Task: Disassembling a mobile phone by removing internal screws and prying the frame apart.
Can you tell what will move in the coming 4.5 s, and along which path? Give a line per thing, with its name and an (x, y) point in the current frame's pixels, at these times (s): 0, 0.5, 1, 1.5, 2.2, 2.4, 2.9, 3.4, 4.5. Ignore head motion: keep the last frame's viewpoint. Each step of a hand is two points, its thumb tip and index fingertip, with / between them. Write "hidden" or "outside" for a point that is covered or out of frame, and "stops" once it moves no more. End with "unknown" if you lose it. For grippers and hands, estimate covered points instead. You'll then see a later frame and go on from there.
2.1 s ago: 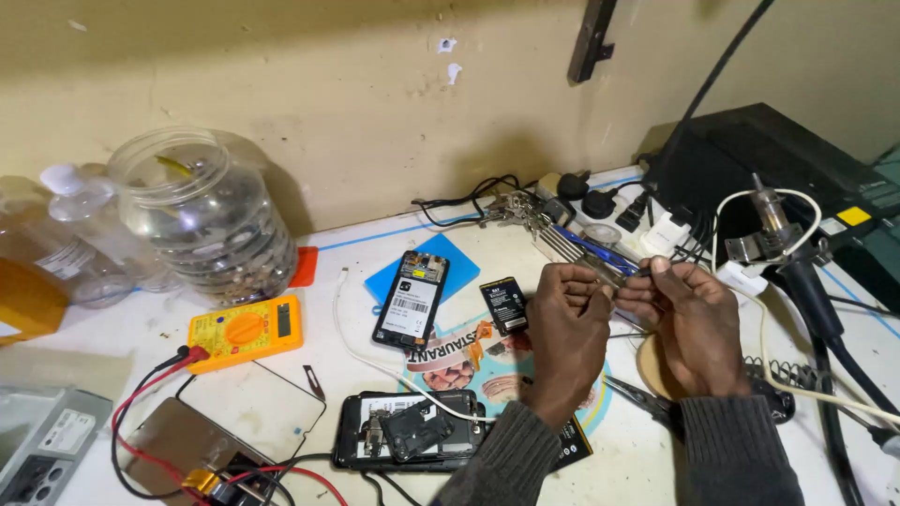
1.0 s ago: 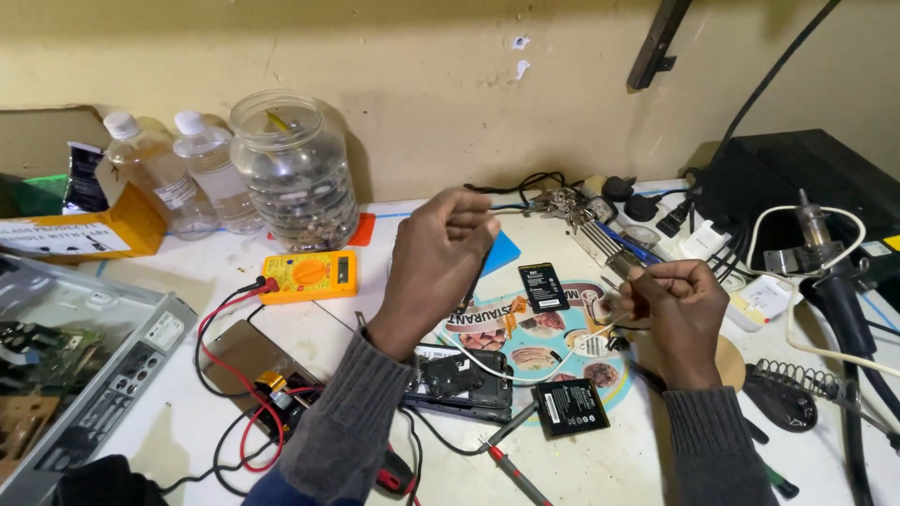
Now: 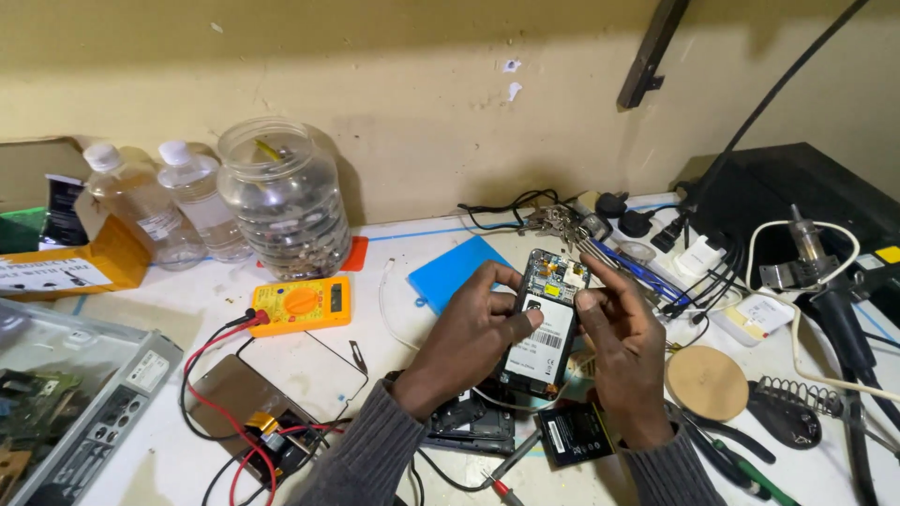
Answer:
opened smartphone with white barcode label: (543, 325) (557, 333) (521, 303) (422, 255) (423, 251) (454, 277) (503, 330) (512, 346) (516, 352)
small black camera cover plate: (451, 407) (451, 407) (451, 407) (451, 407) (474, 386) (512, 327) (552, 299) (557, 298) (538, 303)
left hand: (541, 314)/(527, 296) (559, 301)/(546, 309) (526, 285)/(508, 272) (412, 222)/(429, 222) (414, 212)/(447, 222) (438, 238)/(465, 241) (488, 273)/(532, 285) (499, 292)/(555, 314) (506, 297)/(531, 302)
right hand: (582, 296)/(588, 255) (598, 305)/(609, 269) (632, 287)/(623, 255) (520, 372)/(522, 353) (454, 381)/(444, 372) (518, 329)/(505, 299) (555, 320)/(574, 265) (555, 327)/(577, 275) (562, 321)/(557, 288)

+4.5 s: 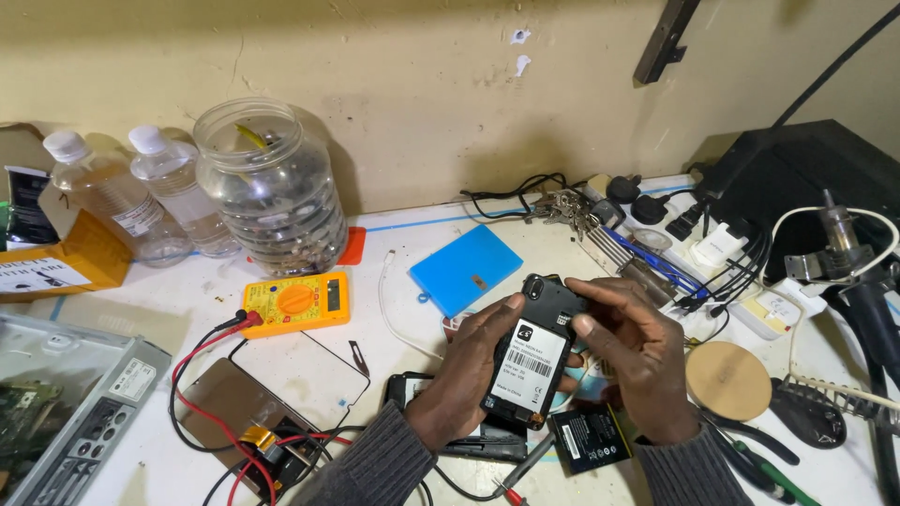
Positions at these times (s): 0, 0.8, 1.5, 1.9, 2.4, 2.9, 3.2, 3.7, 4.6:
opened smartphone with white barcode label: (530, 356) (436, 268) (444, 268) (404, 244) (405, 247) (413, 250) (421, 255) (424, 256) (433, 265)
small black camera cover plate: (554, 302) (526, 340) (529, 343) (522, 342) stops
phone body with loose circuit board: (478, 432) (478, 432) (478, 432) (478, 432) (437, 408) (469, 363) (432, 373) stops
black phone midframe: hidden hidden hidden hidden hidden (449, 409) (444, 416) (450, 422) (561, 305)
left hand: (520, 297)/(545, 300) (403, 221)/(458, 239) (414, 210)/(468, 227) (375, 197)/(421, 205) (385, 196)/(408, 201) (394, 201)/(418, 205) (396, 199)/(441, 219) (395, 199)/(449, 223) (415, 213)/(459, 235)
right hand: (581, 322)/(574, 285) (544, 360)/(539, 317) (561, 355)/(556, 313) (534, 407)/(533, 363) (467, 439)/(462, 361) (494, 386)/(500, 332) (471, 460)/(468, 421) (473, 458)/(468, 463) (604, 343)/(613, 272)

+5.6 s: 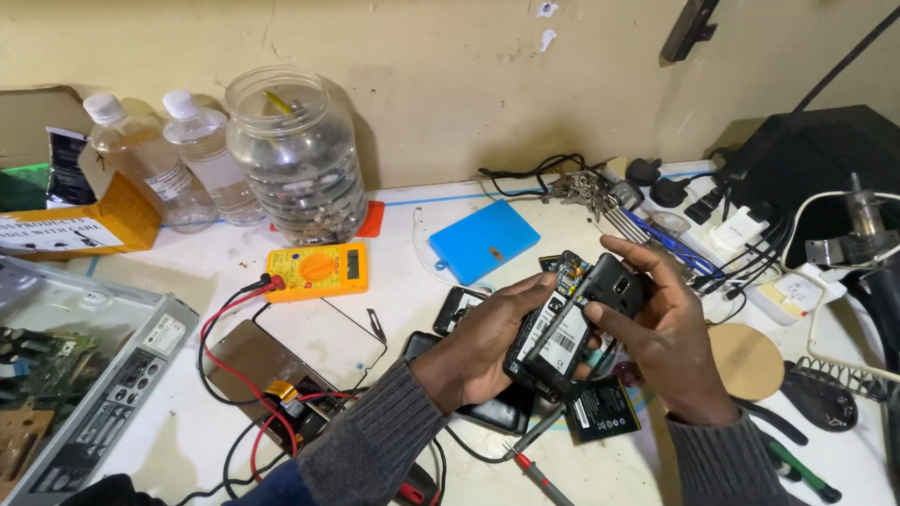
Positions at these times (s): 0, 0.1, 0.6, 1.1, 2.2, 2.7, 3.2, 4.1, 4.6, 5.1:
opened smartphone with white barcode label: (553, 327) (554, 327) (561, 336) (553, 337) (524, 338) (544, 333) (583, 328) (558, 257) (563, 264) (568, 287)
black phone midframe: (584, 323) (583, 323) (564, 333) (554, 335) (524, 335) (545, 330) (582, 326) (557, 253) (562, 260) (567, 284)
left hand: (559, 274)/(583, 287) (558, 275)/(578, 287) (561, 279)/(591, 291) (557, 278)/(573, 270) (527, 255)/(516, 296) (548, 270)/(554, 300) (562, 302)/(572, 323) (550, 294)/(540, 293) (541, 265)/(543, 269) (545, 267)/(556, 280)
right hand: (587, 311)/(603, 244) (593, 306)/(614, 252) (565, 311)/(588, 251) (565, 307)/(570, 246) (556, 313)/(568, 312) (575, 295)/(573, 291) (611, 282)/(612, 275) (556, 304)/(569, 292) (582, 285)/(575, 300) (594, 275)/(587, 297)

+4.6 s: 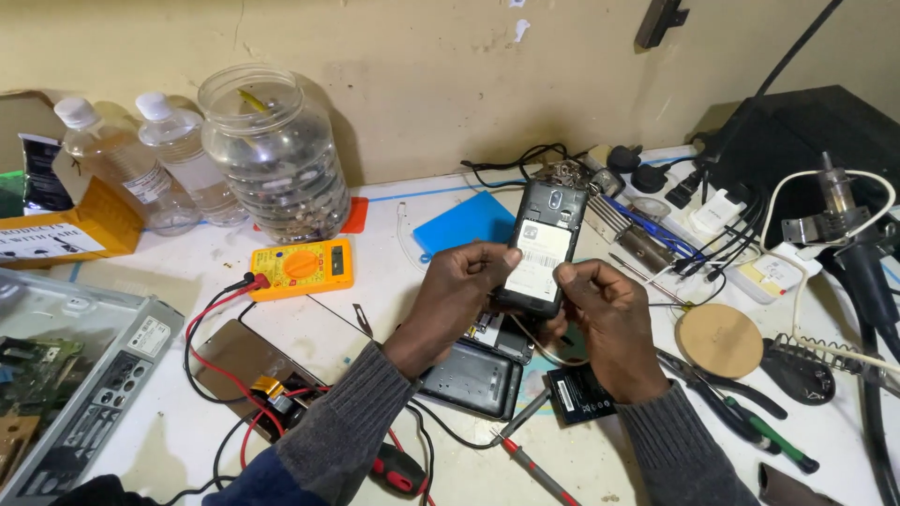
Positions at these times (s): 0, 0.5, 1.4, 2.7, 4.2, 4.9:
opened smartphone with white barcode label: (541, 250) (546, 273) (517, 335) (552, 304) (548, 299) (503, 348)
black phone midframe: (541, 247) (546, 270) (517, 333) (552, 304) (548, 297) (504, 345)
left hand: (519, 252)/(523, 256) (522, 254)/(535, 266) (524, 250)/(535, 283) (553, 276)/(570, 271) (525, 274)/(541, 284) (528, 260)/(526, 291)
right hand: (560, 270)/(555, 285) (571, 260)/(566, 282) (564, 274)/(556, 293) (586, 262)/(579, 247) (604, 263)/(594, 269) (545, 288)/(537, 307)

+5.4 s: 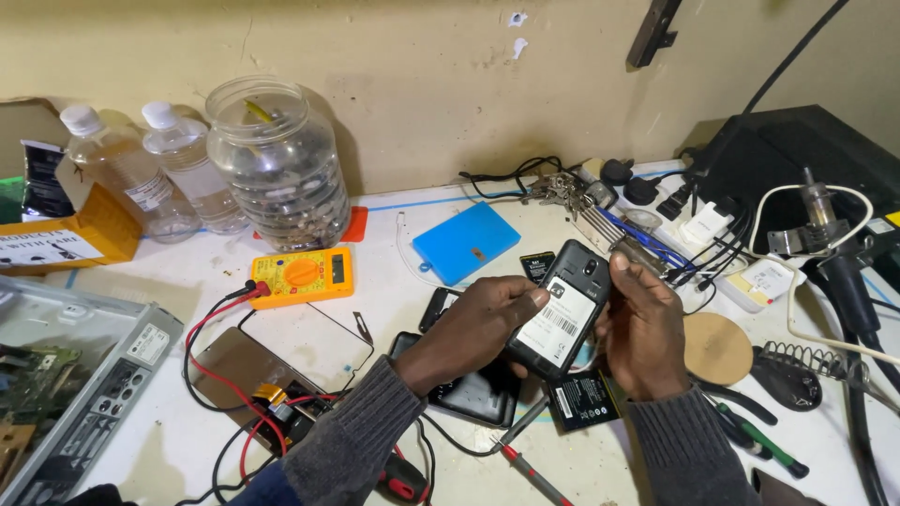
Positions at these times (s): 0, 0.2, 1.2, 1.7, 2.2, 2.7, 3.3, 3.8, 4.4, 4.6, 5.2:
opened smartphone with white barcode label: (561, 311) (547, 284) (546, 250) (539, 251) (485, 249) (450, 214) (429, 211) (448, 219) (449, 222) (448, 224) (468, 232)
black phone midframe: (561, 308) (547, 281) (546, 247) (539, 248) (485, 247) (449, 211) (429, 208) (448, 216) (449, 220) (448, 222) (468, 229)
black phone back cover: (467, 388) (467, 388) (467, 388) (467, 388) (467, 388) (462, 383) (468, 323) (492, 319) stops
green-handled screwdriver: (762, 440) (762, 440) (762, 440) (762, 440) (728, 414) (503, 392) (535, 333) (560, 286) (553, 300) (558, 297) (584, 284)
left hand: (546, 296)/(557, 316) (529, 272)/(540, 289) (519, 294)/(533, 272) (529, 278)/(523, 278) (490, 289)/(487, 241) (442, 188)/(477, 200) (401, 185)/(457, 194) (418, 195)/(474, 195) (456, 202)/(487, 205) (470, 213)/(486, 204) (497, 270)/(500, 242)
right hand: (615, 256)/(606, 278) (585, 264)/(572, 293) (548, 298)/(552, 287) (587, 307)/(565, 311) (737, 429)/(720, 404) (483, 419)/(487, 367) (490, 356)/(499, 299) (558, 295)/(552, 282) (546, 306)/(538, 298) (553, 301)/(546, 296) (585, 287)/(575, 278)

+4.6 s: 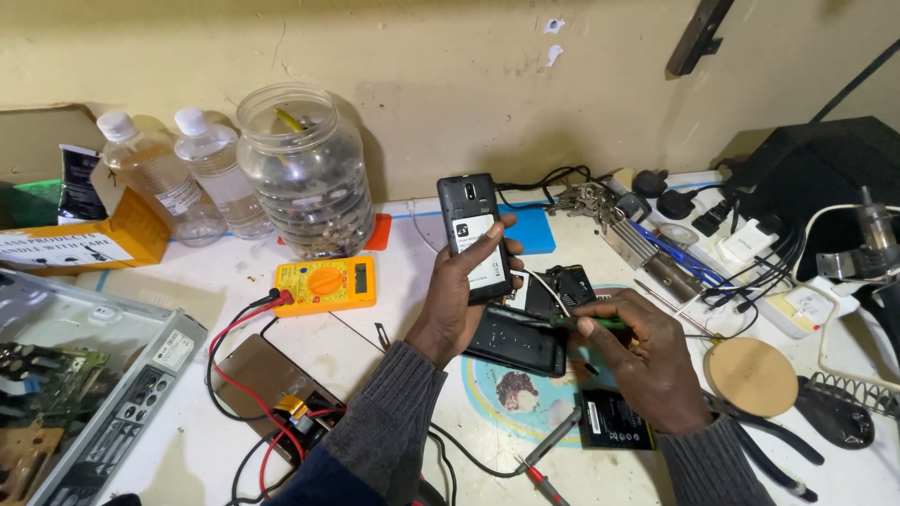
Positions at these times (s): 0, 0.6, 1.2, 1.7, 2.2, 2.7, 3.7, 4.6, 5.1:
opened smartphone with white barcode label: (475, 239) (495, 246) (492, 258) (498, 263) (498, 268) (498, 266) (508, 256) (519, 297) (520, 300)
black phone midframe: (475, 236) (495, 243) (492, 255) (498, 260) (498, 265) (498, 263) (508, 253) (519, 294) (520, 298)
green-handled screwdriver: (591, 322) (619, 309) (627, 300) (620, 296) (616, 291) (615, 293) (643, 285) (629, 304) (623, 303)
left hand: (499, 228)/(515, 218) (524, 287)/(527, 257) (538, 283)/(535, 260) (547, 272)/(541, 248) (540, 264)/(531, 242) (543, 265)/(535, 243) (555, 273)/(541, 233) (559, 282)/(552, 258) (560, 284)/(554, 260)
right hand: (583, 323)/(574, 316) (616, 309)/(606, 298) (629, 300)/(622, 290) (624, 298)/(619, 286) (623, 297)/(617, 283) (622, 298)/(620, 284) (658, 292)/(655, 280) (621, 307)/(631, 300) (615, 306)/(626, 298)

